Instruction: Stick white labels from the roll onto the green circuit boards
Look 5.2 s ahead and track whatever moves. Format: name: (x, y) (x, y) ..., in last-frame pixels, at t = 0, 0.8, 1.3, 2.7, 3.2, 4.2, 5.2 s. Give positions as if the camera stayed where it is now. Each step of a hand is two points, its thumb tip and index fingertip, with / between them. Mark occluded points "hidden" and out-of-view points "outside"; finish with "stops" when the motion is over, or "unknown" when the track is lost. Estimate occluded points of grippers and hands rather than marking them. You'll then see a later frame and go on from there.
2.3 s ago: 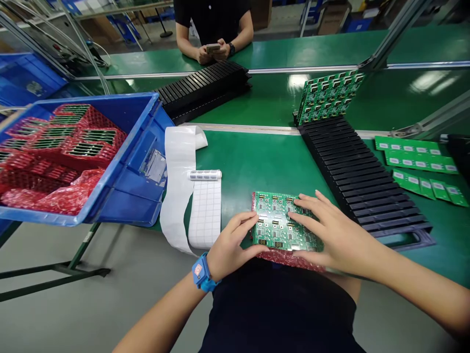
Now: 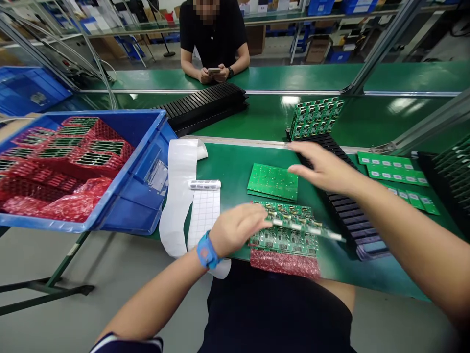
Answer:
red bubble wrap sheet: (285, 263) (285, 263) (285, 263) (283, 191) (270, 194) stops
green circuit board panel: (294, 226) (272, 181) (272, 181) (272, 181) hidden hidden hidden
green circuit board panel: (285, 240) (279, 222) (278, 225) (278, 227) (283, 221) hidden hidden
pair of green circuit board panels: hidden hidden hidden hidden hidden (337, 194) (309, 208)
left hand: (269, 227)/(269, 218) (261, 249)/(263, 233) (259, 249)/(247, 218) (255, 187)/(252, 175) (262, 258)/(253, 220) (255, 250)/(258, 236) (306, 251)/(291, 203)
right hand: (290, 176)/(284, 149) (292, 251)/(289, 229) (295, 246)/(282, 226) (291, 245)/(282, 227) (300, 203)/(283, 196) (330, 199)/(315, 171) (306, 235)/(296, 178)

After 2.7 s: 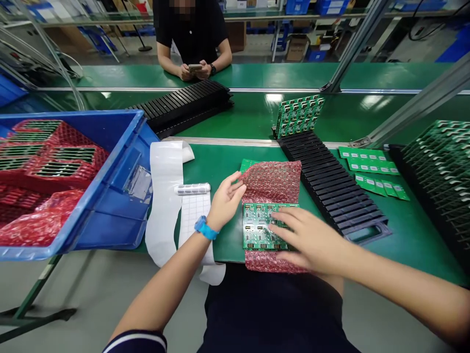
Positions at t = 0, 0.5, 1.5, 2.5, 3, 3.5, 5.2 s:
red bubble wrap sheet: (272, 191) (260, 195) stops
pair of green circuit board panels: hidden hidden (324, 189) (299, 207) (256, 170) (257, 170) hidden
green circuit board panel: hidden hidden (273, 229) (273, 229) (276, 238) (273, 212) (267, 160)
left hand: (244, 188)/(241, 175) (257, 258)/(246, 221) (249, 251)/(251, 237) (300, 251)/(281, 202) (262, 266)/(267, 252) (262, 215)/(261, 209) (241, 194)/(236, 182)
right hand: (284, 243)/(274, 226) (290, 201)/(274, 195) (318, 194)/(302, 168) (297, 232)/(285, 176) (253, 191)/(246, 158) (288, 223)/(277, 202) (276, 197)/(266, 149)

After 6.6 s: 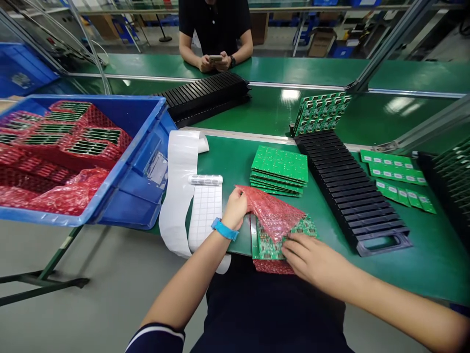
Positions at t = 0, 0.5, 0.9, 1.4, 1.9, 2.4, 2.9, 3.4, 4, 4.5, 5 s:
red bubble wrap sheet: (273, 216) (264, 199) (269, 202) (262, 200) (264, 203) (285, 243) outside (56, 192) (27, 176) stops
green circuit board panel: (283, 240) (283, 237) (280, 239) (275, 272) (278, 235) (278, 155) (287, 170) (282, 172) hidden hidden hidden
stack of green circuit boards: (279, 175) (279, 175) (279, 175) (279, 175) (279, 175) (279, 175) (279, 175) (279, 175) (283, 189) (298, 217) (301, 220)
left hand: (252, 190)/(254, 192) (252, 184)/(251, 188) (251, 184)/(251, 180) (243, 178)/(242, 179) (242, 181)/(242, 180) (275, 282)/(290, 254) outside outside/(5, 104) (281, 188)/(272, 183) (293, 265)/(252, 194) (298, 263)/(251, 200)
right hand: (296, 255)/(284, 248) (276, 221)/(267, 214) (283, 268)/(262, 232) (299, 291)/(260, 255) (286, 261)/(261, 228) (285, 175)/(273, 144) (279, 161)/(274, 153) (277, 167)/(268, 166) (280, 178)/(276, 177) (300, 249)/(323, 192) (302, 241)/(317, 192)

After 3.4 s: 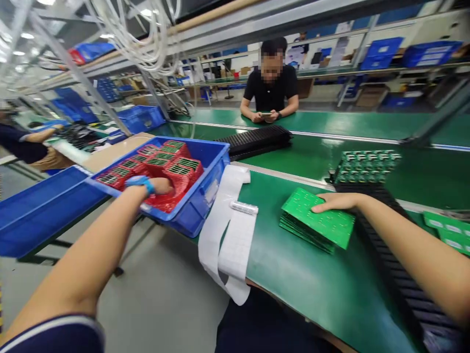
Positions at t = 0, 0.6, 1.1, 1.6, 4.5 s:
red bubble wrap sheet: (165, 194) (158, 185) stops
stack of green circuit boards: (313, 227) (320, 233) (334, 266) (338, 271) hidden
bundle of boards in red bubble wrap: hidden (166, 158) (166, 158) (166, 158) (162, 167)
left hand: (171, 152)/(170, 149) (317, 231)/(308, 225) (325, 320)/(288, 229) (332, 321)/(286, 234) (159, 178)/(163, 161)
right hand: (315, 210)/(305, 207) (317, 222)/(313, 220) (335, 304)/(366, 248) (339, 296)/(359, 246) unknown

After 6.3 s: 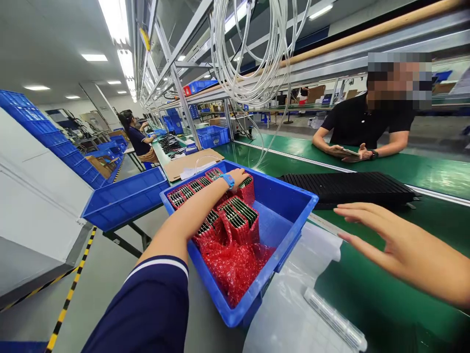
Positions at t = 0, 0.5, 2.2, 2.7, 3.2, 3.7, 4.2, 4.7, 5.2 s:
red bubble wrap around circuit boards: (213, 176) (213, 176) (224, 188) (230, 188) (225, 184) (214, 170) hidden hidden hidden
bundle of boards in red bubble wrap: (245, 188) (268, 204) (266, 209) (265, 209) (265, 212) (271, 207) stops
right hand: (344, 238)/(330, 212) (273, 206)/(270, 184) (261, 187)/(264, 188) (260, 189)/(262, 190) (261, 189)/(262, 190) (255, 197)/(259, 169) unknown

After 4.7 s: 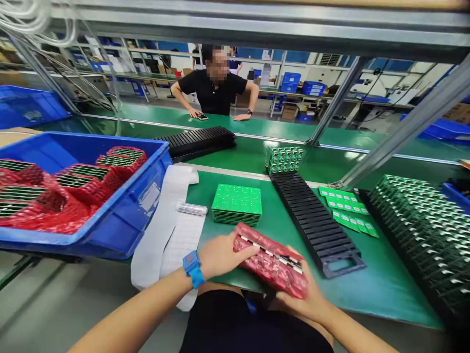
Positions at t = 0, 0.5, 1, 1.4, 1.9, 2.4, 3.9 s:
red bubble wrap around circuit boards: (270, 260) (273, 258) (271, 256) (269, 254) (276, 254) (273, 266) (224, 275)
small bunch of green circuit boards: (270, 253) (262, 240) (262, 236) (265, 237) (278, 245) (271, 240) (272, 263)
left hand: (256, 248)/(249, 242) (255, 241)/(251, 220) (256, 236)/(259, 232) (256, 236)/(259, 232) (254, 239)/(257, 236) (251, 244)/(238, 222) (207, 249)/(203, 237)
right hand: (285, 298)/(291, 248) (284, 263)/(275, 266) (283, 265)/(282, 265) (284, 263)/(279, 265) (301, 195)/(302, 201) (283, 249)/(270, 234) (279, 257)/(278, 247)

